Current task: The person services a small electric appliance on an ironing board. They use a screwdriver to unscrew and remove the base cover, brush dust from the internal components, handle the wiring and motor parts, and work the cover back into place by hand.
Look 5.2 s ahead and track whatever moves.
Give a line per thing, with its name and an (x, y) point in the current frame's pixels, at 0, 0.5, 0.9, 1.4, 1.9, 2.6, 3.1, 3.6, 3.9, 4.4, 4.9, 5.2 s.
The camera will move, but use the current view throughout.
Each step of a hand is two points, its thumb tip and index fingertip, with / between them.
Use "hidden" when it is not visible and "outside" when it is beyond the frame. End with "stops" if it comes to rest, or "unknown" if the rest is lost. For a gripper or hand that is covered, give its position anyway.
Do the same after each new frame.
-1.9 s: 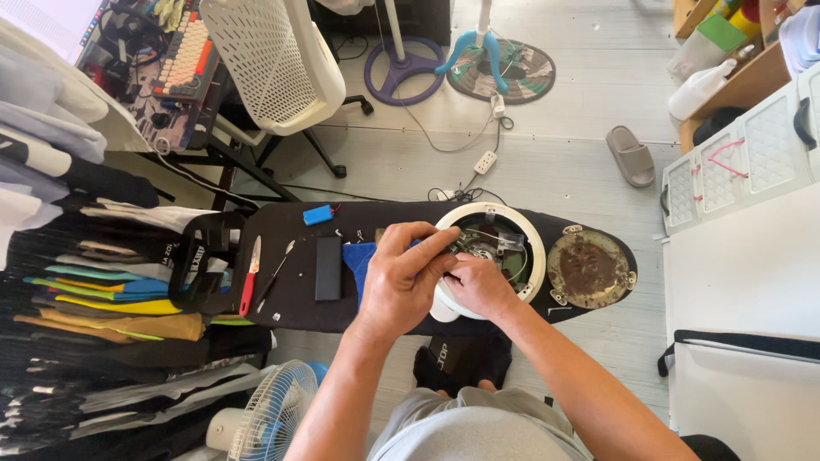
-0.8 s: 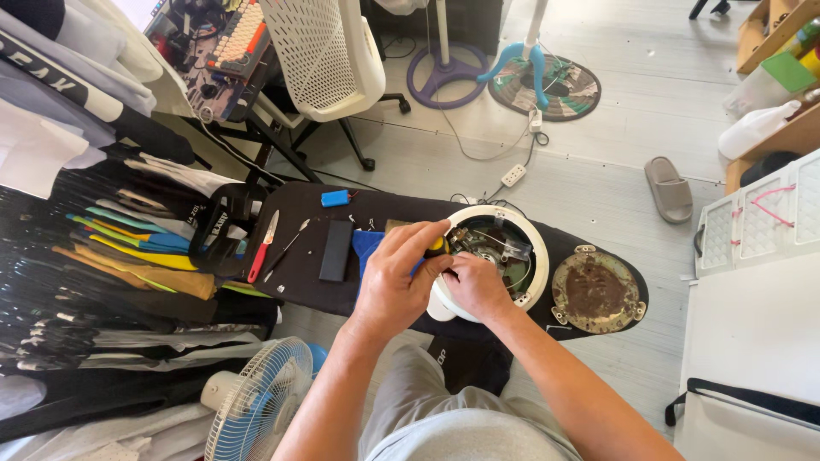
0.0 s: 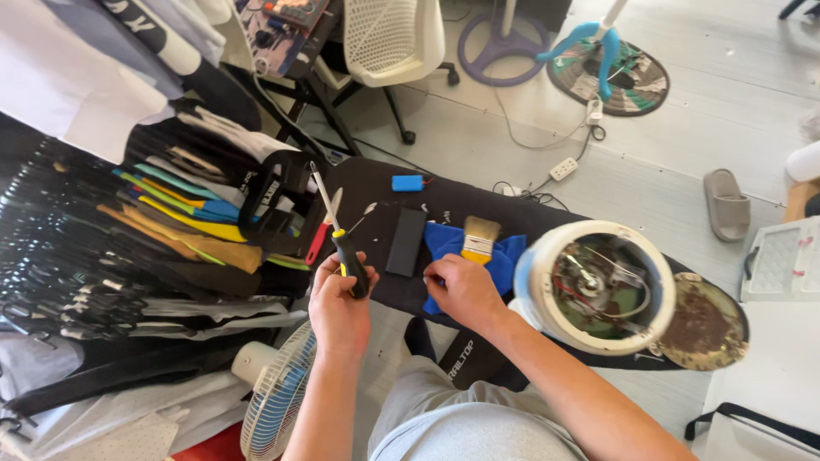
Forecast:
yellow and black screwdriver: (341, 238) (293, 244) (295, 231) (436, 219) (559, 271) (600, 283) (591, 280) (585, 269) (582, 263) (576, 264) (577, 271) (599, 274)
small metal screw: hidden hidden hidden hidden hidden (636, 308) (631, 305) (612, 310) (612, 308) (617, 308) stops
left hand: (349, 281)/(345, 254) (297, 281)/(294, 260) (293, 268)/(291, 246) (414, 232)/(410, 206) (535, 276)/(535, 250) (582, 291)/(571, 262) (578, 287)/(570, 258) (572, 273)/(566, 246) (570, 268)/(565, 242) (569, 270)/(563, 238) (576, 279)/(569, 245) (608, 288)/(606, 254)
right hand: (428, 280)/(428, 275) (377, 242)/(379, 242) (373, 240)/(376, 239) (479, 261)/(485, 258) (614, 312)/(619, 312) (635, 315)/(635, 309) (635, 313)/(630, 304) (621, 317)/(617, 310) (616, 317)/(617, 307) (619, 317)/(622, 308) (622, 318)/(628, 312) (622, 319)/(628, 313)

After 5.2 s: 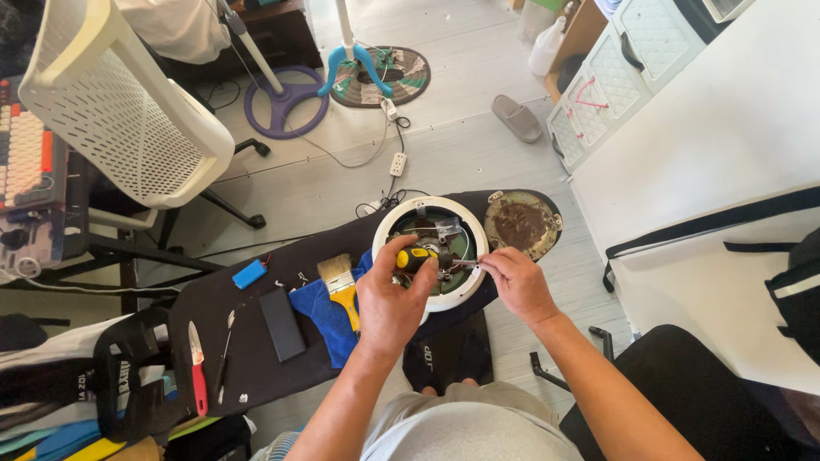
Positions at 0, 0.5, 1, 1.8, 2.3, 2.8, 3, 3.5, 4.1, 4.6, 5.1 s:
yellow and black screwdriver: (420, 257) (426, 254) (432, 255) (459, 239) (493, 222) (506, 235) (509, 236) (505, 229) (506, 230) (505, 228) (507, 240)
left hand: (433, 264)/(415, 238) (438, 259)/(420, 234) (444, 259)/(426, 234) (482, 243)/(456, 233) (503, 242)/(497, 191) (507, 254)/(519, 212) (519, 252)/(523, 210) (506, 245)/(516, 210) (518, 248)/(518, 204) (505, 243)/(516, 207) (520, 253)/(520, 211)

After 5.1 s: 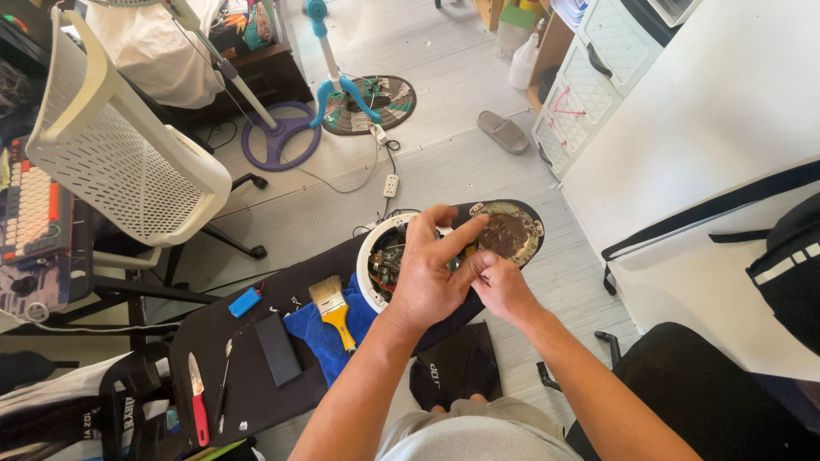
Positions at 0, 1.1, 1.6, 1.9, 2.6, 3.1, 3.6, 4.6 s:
left hand: (484, 260)/(478, 220) (464, 248)/(473, 218) (479, 259)/(485, 222) (478, 251)/(476, 207) (477, 263)/(477, 224) (474, 260)/(476, 219) (481, 245)/(473, 213) (479, 253)/(476, 213)
right hand: (469, 276)/(469, 268) (467, 282)/(466, 269) (468, 281)/(466, 269) (468, 281)/(470, 272) (467, 280)/(467, 273) (464, 279)/(467, 271) (465, 272)/(470, 259) (459, 290)/(472, 276)

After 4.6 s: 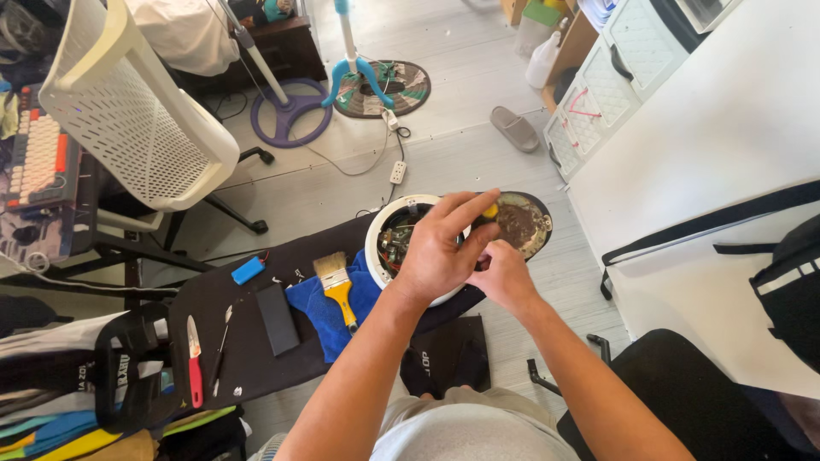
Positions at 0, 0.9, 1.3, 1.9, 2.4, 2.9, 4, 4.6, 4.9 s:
yellow and black screwdriver: (489, 214) (468, 233) (471, 236) (480, 220) (483, 222) (485, 215) (461, 216) (480, 228) (489, 233)
left hand: (495, 233)/(496, 193) (492, 243)/(492, 201) (498, 246)/(498, 197) (488, 237)/(491, 192) (489, 240)/(496, 195) (481, 236)/(490, 193) (472, 231)/(473, 190) (491, 247)/(496, 205) (504, 256)/(500, 207)
right hand: (463, 274)/(478, 262) (465, 282)/(474, 266) (465, 280)/(460, 260) (463, 273)/(459, 257) (467, 268)/(462, 255) (469, 270)/(465, 260) (467, 260)/(474, 257) (472, 276)/(456, 251) (465, 271)/(447, 243)

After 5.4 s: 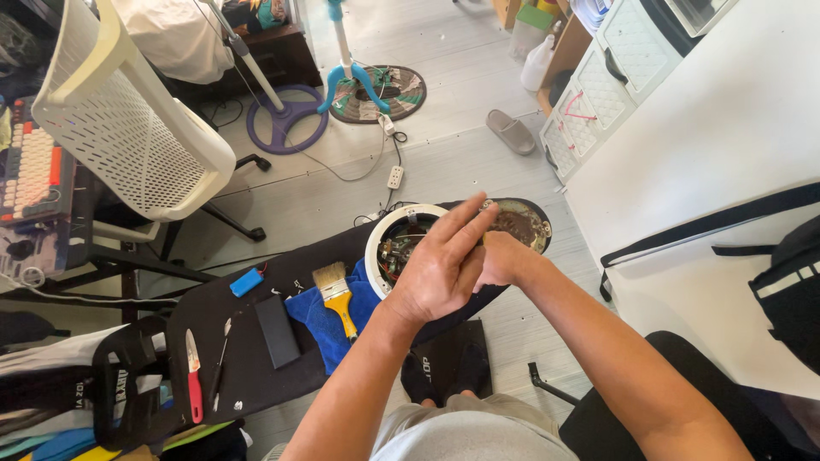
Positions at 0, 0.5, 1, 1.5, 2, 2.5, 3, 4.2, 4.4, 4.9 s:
yellow and black screwdriver: (484, 241) (478, 236) (476, 249) (506, 253) (483, 228) (468, 224) (458, 223) (446, 225) (453, 227) (462, 238)
left hand: (479, 255)/(489, 212) (486, 251)/(489, 211) (515, 259)/(480, 236) (533, 273)/(524, 236) (502, 237)/(496, 213) (491, 232)/(485, 211) (482, 231)/(475, 211) (470, 233)/(463, 213) (475, 237)/(468, 214) (510, 262)/(498, 216)
right hand: (471, 287)/(462, 271) (461, 272)/(447, 260) (468, 286)/(443, 265) (466, 275)/(448, 252) (463, 270)/(444, 259) (471, 274)/(461, 259) (469, 277)/(469, 266) (475, 274)/(475, 268) (476, 275)/(477, 270) (480, 267)/(474, 265)

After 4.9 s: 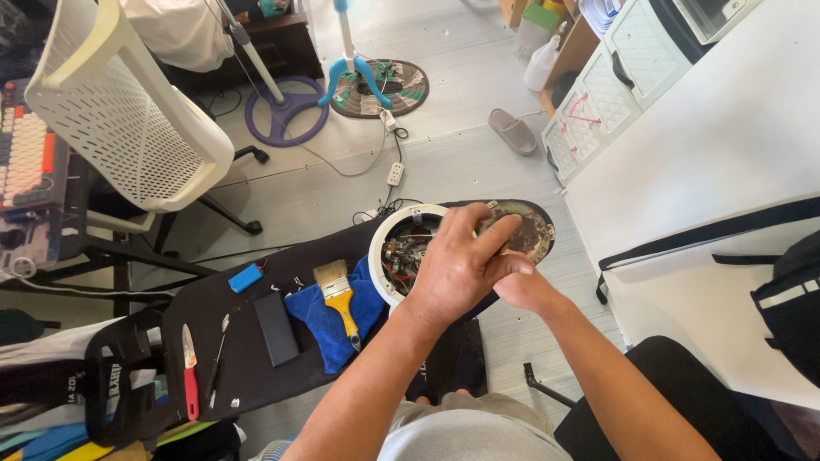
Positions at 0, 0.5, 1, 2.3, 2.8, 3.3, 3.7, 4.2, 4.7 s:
yellow and black screwdriver: (472, 242) (482, 254) (498, 235) (507, 236) (502, 238) (497, 240) (502, 242) (501, 239) (507, 247)
left hand: (521, 268)/(511, 221) (519, 262)/(520, 229) (508, 247)/(501, 205) (510, 250)/(516, 220) (516, 252)/(515, 222) (507, 256)/(510, 219) (505, 259)/(514, 218) (503, 252)/(518, 224) (516, 266)/(521, 232)

